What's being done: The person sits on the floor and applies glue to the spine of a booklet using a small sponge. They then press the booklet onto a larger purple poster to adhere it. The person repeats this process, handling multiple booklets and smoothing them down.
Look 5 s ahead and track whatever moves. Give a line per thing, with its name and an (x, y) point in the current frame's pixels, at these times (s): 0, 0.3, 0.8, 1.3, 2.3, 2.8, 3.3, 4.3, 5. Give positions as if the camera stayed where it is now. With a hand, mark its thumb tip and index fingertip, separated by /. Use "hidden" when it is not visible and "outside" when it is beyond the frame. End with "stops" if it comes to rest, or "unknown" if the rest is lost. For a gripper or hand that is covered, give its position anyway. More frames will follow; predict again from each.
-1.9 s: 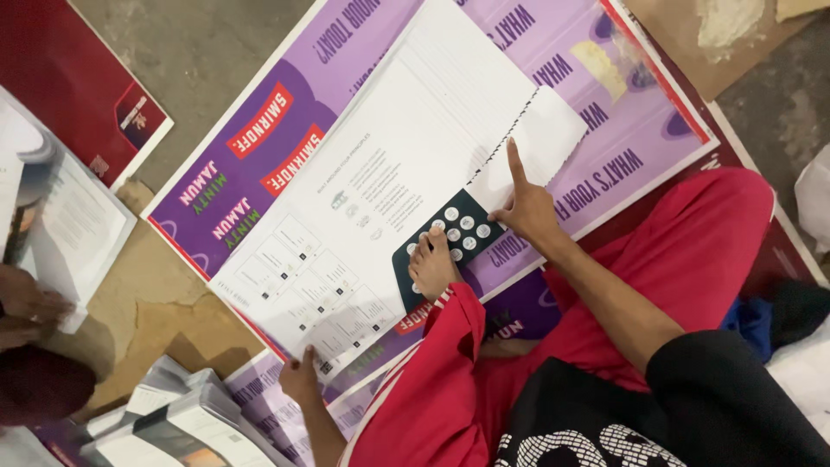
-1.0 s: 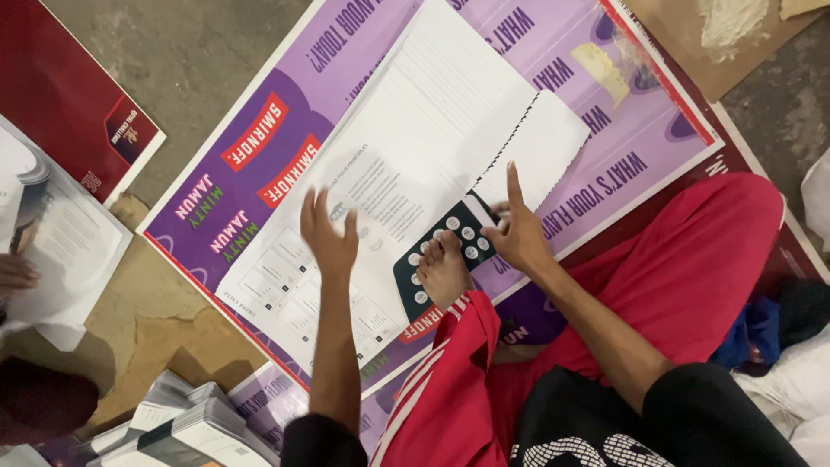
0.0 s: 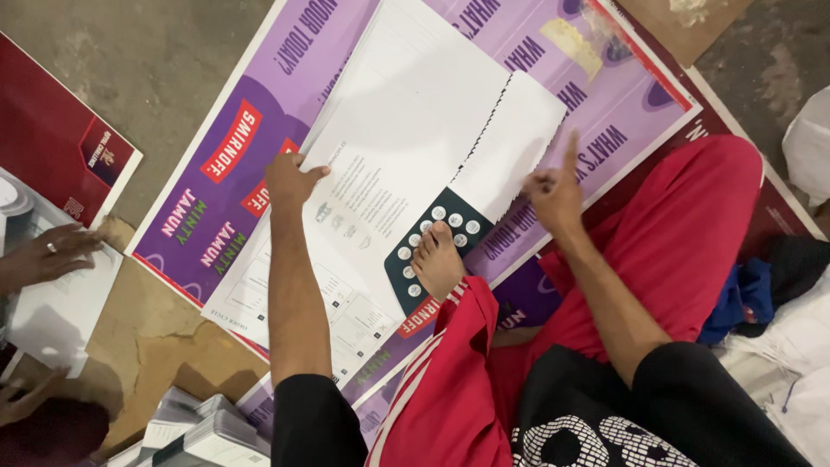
stack of white printed booklet sheets: (386, 189) (391, 188) (395, 189) (395, 193) (399, 191) (400, 192) (402, 195) (407, 194) (398, 197)
left hand: (328, 171)/(302, 179) (375, 160)/(333, 126) (380, 150)/(331, 125) (379, 153)/(330, 129) (377, 155)/(327, 130) (375, 154)/(326, 130) (377, 156)/(327, 131) (340, 146)/(313, 120) (333, 145)/(322, 135)
right hand: (524, 188)/(574, 135) (524, 204)/(572, 176) (518, 212)/(583, 178) (509, 208)/(529, 140) (530, 175)/(595, 147) (535, 162)/(606, 136) (536, 144)/(606, 101) (471, 208)/(470, 174) (547, 164)/(599, 140)

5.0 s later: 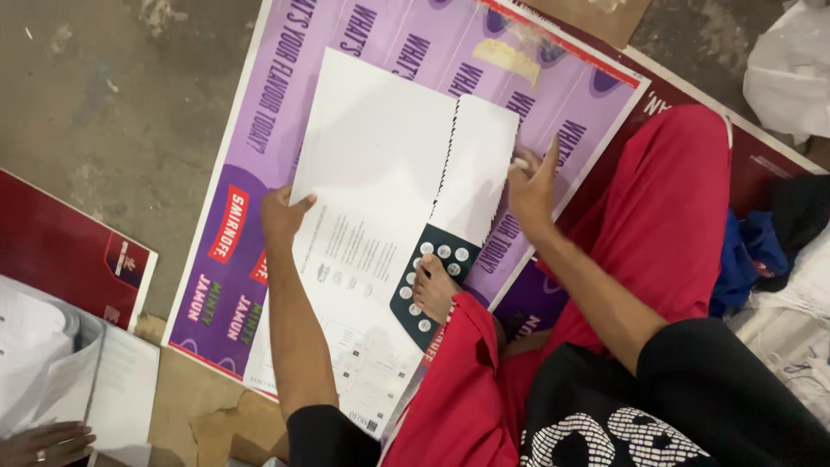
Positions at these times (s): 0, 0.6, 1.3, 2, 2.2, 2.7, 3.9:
left hand: (313, 199)/(303, 192) (315, 201)/(305, 194) (313, 201)/(303, 194) (317, 199)/(306, 190) (314, 198)/(303, 188) (313, 190)/(303, 182) (329, 190)/(294, 170)
right hand: (513, 172)/(557, 139) (505, 149)/(563, 97) (512, 148)/(583, 101) (489, 281)/(470, 249) (490, 277)/(475, 243) (491, 244)/(525, 203) (464, 225)/(469, 160)

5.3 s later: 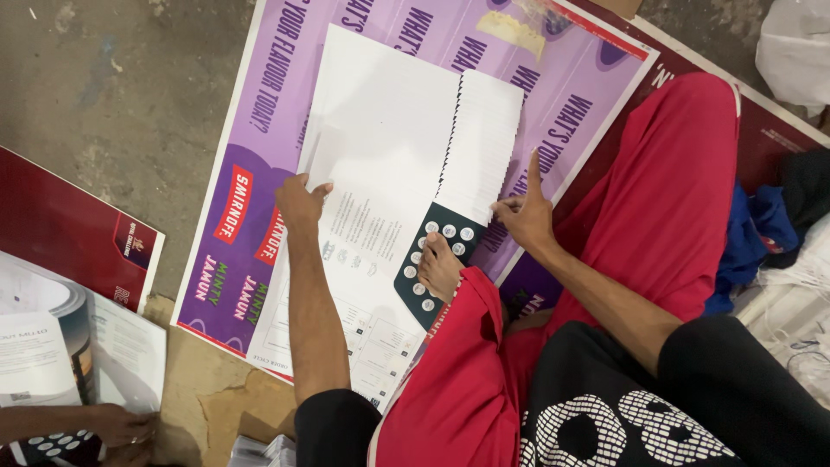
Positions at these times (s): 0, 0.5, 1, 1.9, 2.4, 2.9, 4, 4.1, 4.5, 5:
left hand: (331, 188)/(305, 198) (331, 188)/(305, 168) (348, 181)/(299, 158) (326, 182)/(311, 179) (328, 185)/(314, 179) (328, 194)/(305, 162) (329, 193)/(306, 162) (329, 194)/(306, 163) (330, 193)/(305, 164) (343, 184)/(303, 167)
right hand: (498, 204)/(542, 153) (487, 237)/(525, 183) (479, 218)/(486, 149) (493, 211)/(549, 157) (498, 212)/(550, 163) (490, 226)/(539, 188) (495, 198)/(552, 144) (496, 199)/(552, 145) (503, 205)/(562, 151) (520, 182)/(580, 139)

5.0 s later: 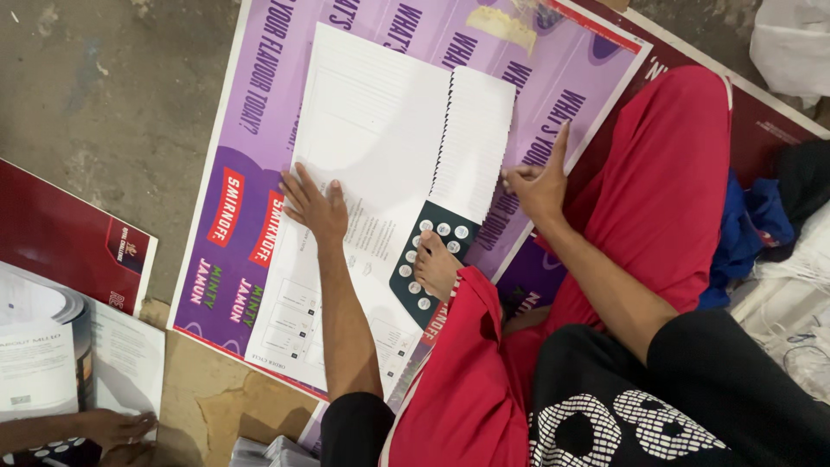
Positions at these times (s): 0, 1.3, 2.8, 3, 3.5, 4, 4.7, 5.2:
stack of white printed booklet sheets: (380, 210) (389, 208) (389, 204) (384, 205) (391, 210) (390, 210) (389, 183) (396, 172)
left hand: (336, 182)/(296, 166) (339, 189)/(305, 170) (337, 193)/(302, 170) (312, 174)/(289, 159) (319, 167)/(307, 169) (322, 169)/(302, 174) (331, 157)/(305, 149) (336, 144)/(303, 125)
right hand: (513, 172)/(570, 127) (480, 236)/(513, 174) (508, 155)/(572, 101) (506, 157)/(570, 105) (461, 224)/(450, 173) (463, 225)/(451, 166) (510, 150)/(578, 102) (520, 135)/(593, 84)

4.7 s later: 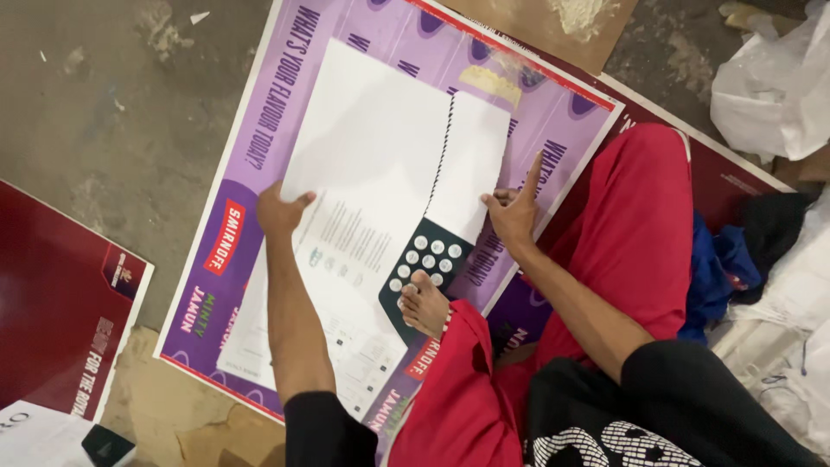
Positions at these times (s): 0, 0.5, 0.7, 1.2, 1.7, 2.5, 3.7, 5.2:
stack of white printed booklet sheets: (371, 223) (377, 214) (376, 217) (380, 217) (381, 195) (365, 192) (353, 206) (353, 206)
left hand: (315, 197)/(289, 188) (320, 185)/(289, 166) (319, 187)/(299, 175) (322, 190)/(303, 180) (366, 176)/(314, 155) (454, 203)/(387, 172) (443, 208)/(381, 172) (443, 204)/(384, 167)
right hand: (485, 197)/(545, 158) (494, 184)/(558, 143) (492, 184)/(555, 141) (495, 182)/(557, 136) (514, 165)/(569, 117) (617, 2)/outside (488, 187)/(434, 179) (503, 117)/(448, 122)

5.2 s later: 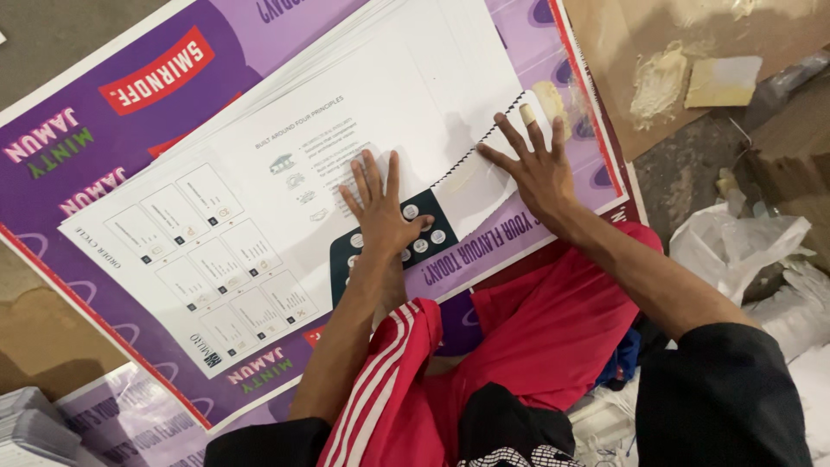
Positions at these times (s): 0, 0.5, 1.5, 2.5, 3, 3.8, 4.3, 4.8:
right hand: (530, 170)/(478, 145) (566, 133)/(518, 106) (575, 123)/(533, 88) (506, 202)/(457, 176) (510, 212)/(466, 178) (498, 211)/(453, 182) (508, 206)/(466, 173) (516, 200)/(472, 166)

